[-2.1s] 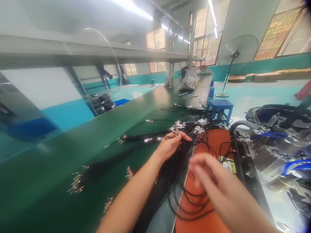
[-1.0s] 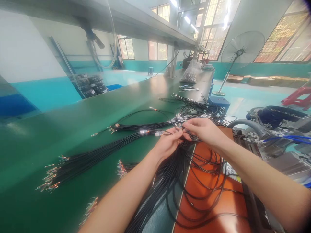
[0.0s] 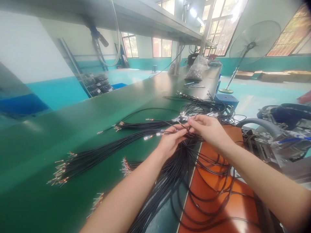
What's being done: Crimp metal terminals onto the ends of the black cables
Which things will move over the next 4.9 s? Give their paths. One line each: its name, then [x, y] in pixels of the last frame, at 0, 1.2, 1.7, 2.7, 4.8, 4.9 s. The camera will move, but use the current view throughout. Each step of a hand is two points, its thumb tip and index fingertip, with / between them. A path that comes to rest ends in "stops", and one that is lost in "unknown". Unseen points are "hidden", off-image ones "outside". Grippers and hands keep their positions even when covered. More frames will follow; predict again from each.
left hand: [188, 131]/[185, 129] [192, 133]/[189, 128] [190, 130]/[189, 131] [191, 131]/[193, 133] [188, 126]/[188, 123] [186, 123]/[184, 118]
right hand: [184, 119]/[190, 125] [191, 114]/[197, 119] [188, 122]/[188, 124] [185, 124]/[187, 124] [182, 136]/[181, 131] [184, 130]/[186, 129]

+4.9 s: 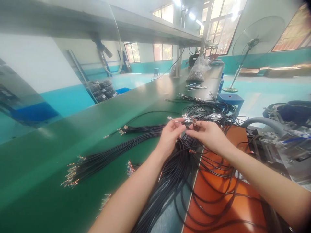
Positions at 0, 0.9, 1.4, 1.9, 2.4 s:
bunch of black cables with metal connectors: [184, 144] [183, 145] [184, 145] [194, 136] [194, 140]
left hand: [186, 126]/[185, 121] [178, 119]/[179, 124] [178, 120]/[180, 122] [202, 166]/[206, 169] [193, 129]/[195, 123]
right hand: [185, 133]/[187, 132] [182, 138]/[189, 145] [185, 137]/[190, 143] [189, 131]/[193, 137] [196, 132]/[195, 135]

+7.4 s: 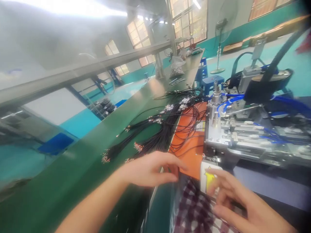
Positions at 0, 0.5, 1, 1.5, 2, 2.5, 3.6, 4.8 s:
black cable with stripped end: [168, 171] [221, 167] [221, 161] [221, 161] [219, 159] [222, 161] [219, 160] [219, 158]
left hand: [179, 178]/[188, 172] [228, 172]/[232, 163] [222, 161]/[220, 165] [222, 163]/[220, 165] [219, 161]/[221, 157] [220, 163]/[223, 162] [221, 158]/[217, 163] [221, 158]/[215, 162]
right hand: [216, 204]/[207, 169] [228, 165]/[222, 164] [228, 164]/[226, 165] [224, 160]/[226, 166] [220, 161]/[222, 168] [225, 161]/[225, 165] [222, 161]/[222, 165] [219, 159]/[223, 165]

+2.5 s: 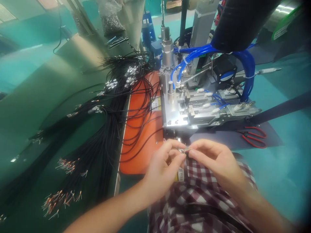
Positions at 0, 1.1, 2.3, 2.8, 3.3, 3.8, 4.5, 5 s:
left hand: [184, 155]/[186, 151] [184, 149]/[180, 155] [184, 150]/[178, 154] [181, 151]/[178, 156] [184, 152]/[179, 157] [184, 151]/[178, 156] [182, 150]/[177, 155] [184, 150]/[180, 156]
right hand: [188, 151]/[188, 153] [185, 151]/[185, 155] [182, 152]/[187, 157] [180, 152]/[185, 157] [182, 151]/[186, 157] stops

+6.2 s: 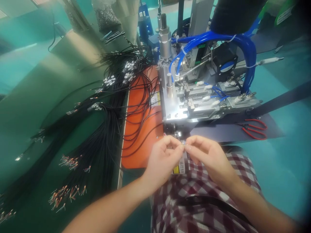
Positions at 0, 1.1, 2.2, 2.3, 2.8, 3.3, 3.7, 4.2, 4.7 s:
black cable with stripped end: [183, 144] [183, 144] [185, 147] [185, 147] [184, 146] [184, 146] [181, 136] [179, 133] [180, 133]
left hand: [187, 145]/[180, 152] [186, 146]/[180, 152] [186, 146]/[181, 152] [186, 145]/[181, 152] [186, 147]/[182, 154] [186, 147]/[183, 153] [174, 138]/[179, 139] [169, 138]/[178, 135] [169, 138]/[178, 135]
right hand: [184, 146]/[186, 150] [184, 141]/[187, 148] [189, 144]/[192, 153] [191, 142]/[192, 152] [187, 146]/[193, 156] [187, 144]/[193, 156] [185, 133]/[189, 142] [181, 131]/[186, 139] [181, 130]/[185, 138]

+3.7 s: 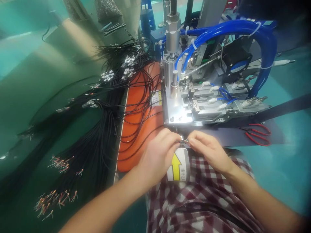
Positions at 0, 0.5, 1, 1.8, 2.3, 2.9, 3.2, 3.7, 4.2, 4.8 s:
left hand: [176, 143]/[182, 144] [171, 142]/[180, 139] stops
right hand: [188, 138]/[193, 148] [184, 135]/[189, 144] [184, 134]/[188, 143] [184, 135]/[189, 143] [185, 135]/[189, 143] [184, 135]/[188, 144] [184, 135]/[189, 144] [185, 136]/[187, 142] stops

